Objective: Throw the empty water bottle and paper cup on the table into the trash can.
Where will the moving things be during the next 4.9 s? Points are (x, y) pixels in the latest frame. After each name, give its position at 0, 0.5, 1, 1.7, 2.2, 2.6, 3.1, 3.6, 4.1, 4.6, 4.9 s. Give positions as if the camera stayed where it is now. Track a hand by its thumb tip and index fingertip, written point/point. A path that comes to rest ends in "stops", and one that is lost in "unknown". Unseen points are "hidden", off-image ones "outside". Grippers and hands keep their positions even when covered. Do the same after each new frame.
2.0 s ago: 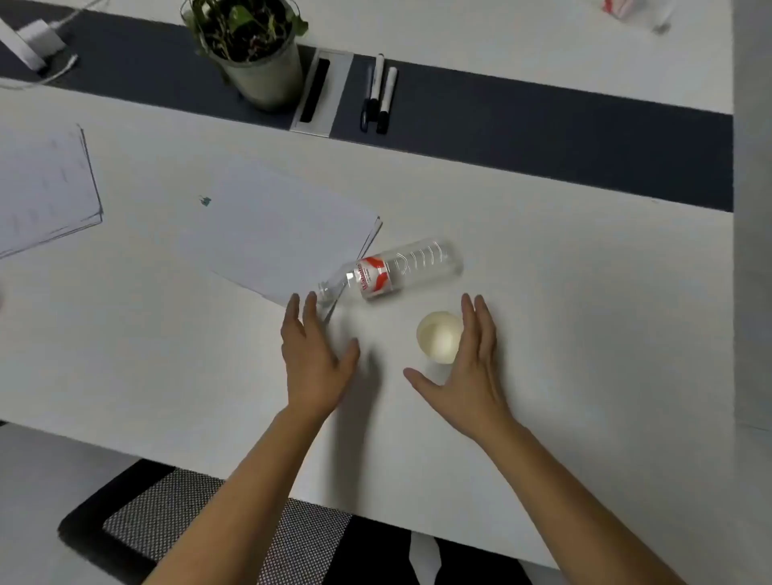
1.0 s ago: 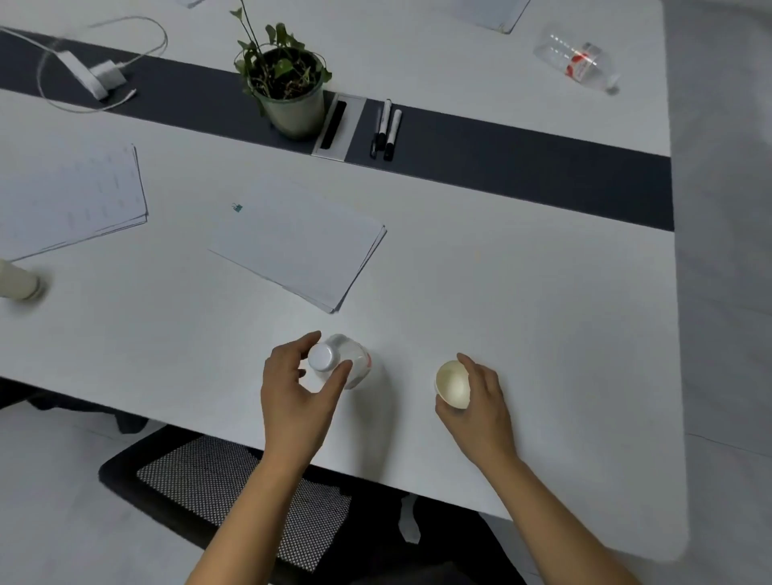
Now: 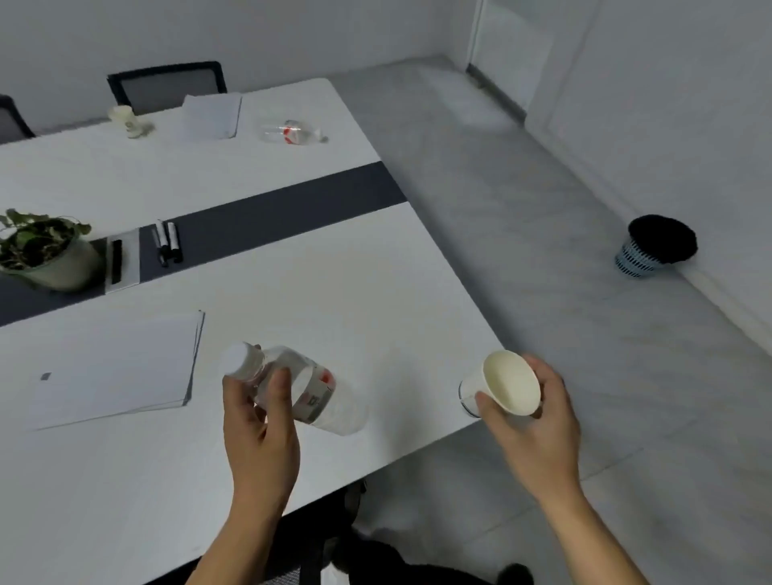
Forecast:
clear plastic water bottle with red label: (299, 388) (724, 379) outside outside (708, 187) (658, 236) (664, 245) (664, 245) (664, 245) hidden hidden
white paper cup: (499, 385) outside outside outside (734, 212) (678, 244) (713, 202) hidden hidden hidden hidden
left hand: (279, 376)/(274, 357) (691, 362)/(705, 347) outside/(771, 170) outside (708, 184)/(699, 182) (657, 233)/(648, 229) (685, 198)/(674, 199) outside/(768, 71) outside outside outside
right hand: (472, 399)/(515, 361) outside outside outside (727, 214)/(739, 209) (673, 246)/(692, 241) (727, 209)/(724, 212) outside outside outside outside

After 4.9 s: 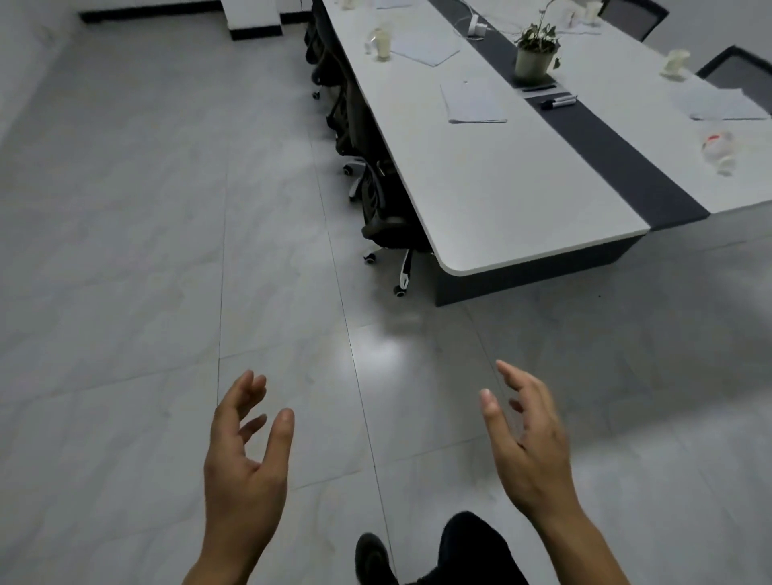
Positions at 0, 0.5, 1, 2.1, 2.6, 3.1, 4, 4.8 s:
clear plastic water bottle with red label: (372, 43) (372, 43) (372, 43) (372, 43) (380, 41) outside (285, 0) (361, 111)
white paper cup: (384, 43) (384, 43) (384, 43) (384, 43) (384, 43) (376, 9) (219, 52) (257, 184)
left hand: (285, 418)/(254, 370) (256, 193)/(234, 170) (239, 107)/(225, 95) outside (365, 41)/(383, 42) outside outside/(301, 8) (369, 91)/(381, 121)
right hand: (492, 396)/(495, 362) (366, 178)/(379, 169) (320, 98)/(329, 85) outside (372, 34)/(397, 36) (371, 2)/outside (226, 42)/(209, 48) (267, 170)/(246, 190)

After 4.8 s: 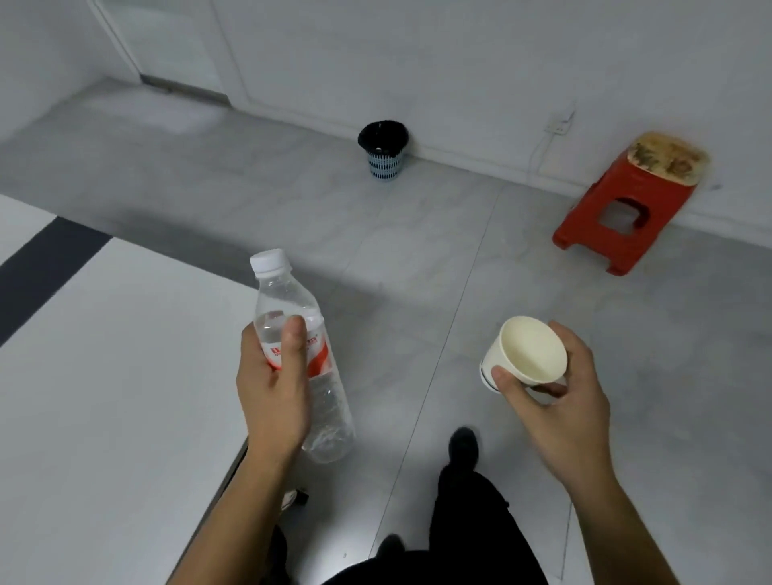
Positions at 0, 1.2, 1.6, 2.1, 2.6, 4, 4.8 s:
clear plastic water bottle with red label: (302, 357) outside outside (364, 78) (371, 128) hidden hidden
white paper cup: (523, 355) outside outside (397, 91) (391, 137) hidden hidden
left hand: (283, 323)/(291, 325) outside outside (369, 73)/(357, 80) (377, 126)/(364, 131) outside (518, 119)/(530, 132)
right hand: (498, 381)/(547, 329) outside outside (394, 92)/(401, 89) (394, 136)/(401, 138) outside (427, 89)/(399, 98)

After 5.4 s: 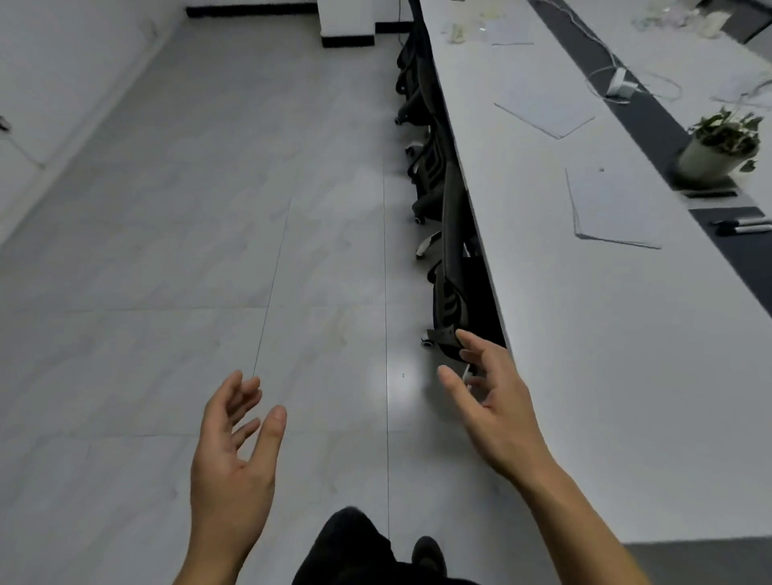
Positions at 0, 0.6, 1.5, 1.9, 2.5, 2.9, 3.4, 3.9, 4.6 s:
clear plastic water bottle with red label: (474, 29) (474, 29) (474, 29) (474, 29) (474, 29) (462, 12) outside outside (382, 33)
white paper cup: (456, 33) (456, 33) (456, 33) (456, 33) (456, 33) (455, 31) outside outside (320, 66)
left hand: (277, 412)/(245, 370) (265, 113)/(253, 94) outside outside (443, 12)/(448, 3) (446, 2)/(450, 1) outside outside outside
right hand: (446, 371)/(457, 330) (356, 127)/(370, 112) (389, 9)/(399, 3) outside (450, 3)/(477, 5) (449, 13)/(467, 21) outside outside (324, 43)/(313, 48)

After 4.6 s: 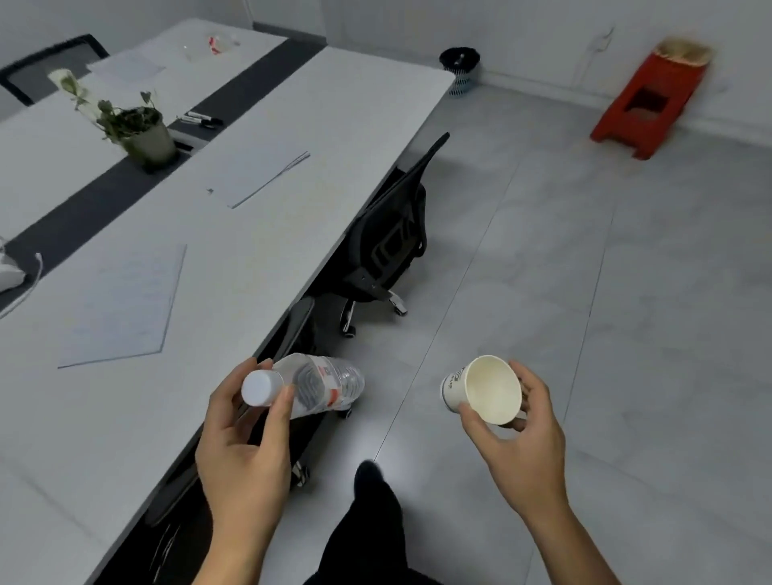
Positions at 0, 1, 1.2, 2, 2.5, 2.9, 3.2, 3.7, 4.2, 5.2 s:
clear plastic water bottle with red label: (308, 385) outside outside outside outside outside outside (452, 40) outside hidden
white paper cup: (482, 390) (624, 17) outside outside outside outside outside (467, 51) outside hidden
left hand: (290, 392)/(265, 363) outside outside outside outside outside outside (448, 41)/(440, 45) outside outside
right hand: (461, 415)/(505, 366) (611, 18)/(639, 3) outside outside outside outside outside (463, 50)/(469, 50) outside outside

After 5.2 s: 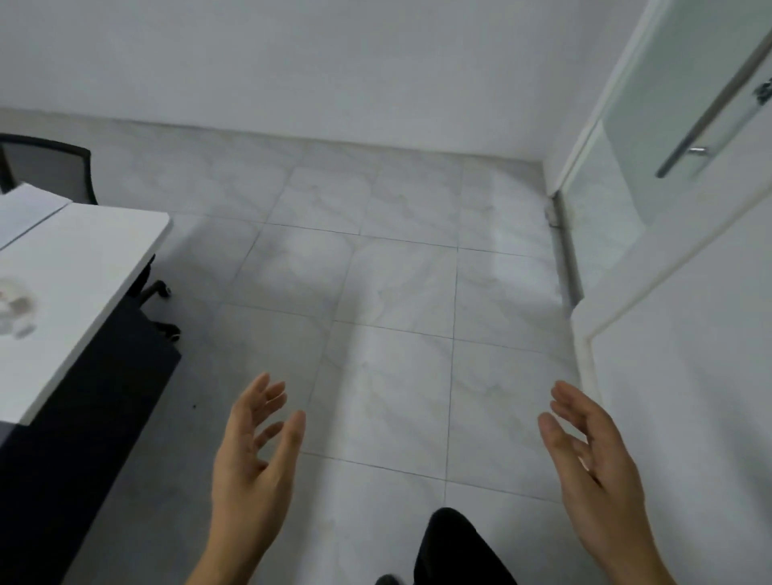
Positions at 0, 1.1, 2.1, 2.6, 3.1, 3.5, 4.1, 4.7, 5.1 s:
clear plastic water bottle with red label: (12, 308) (12, 308) (12, 308) (12, 308) outside outside outside (18, 223) (285, 215)
white paper cup: hidden outside outside outside outside outside outside outside (120, 220)
left hand: (301, 413)/(270, 374) (116, 104)/(88, 92) outside outside outside outside outside outside (230, 145)/(266, 170)
right hand: (546, 427)/(551, 385) (192, 81)/(188, 67) outside outside outside outside outside outside (137, 183)/(89, 210)

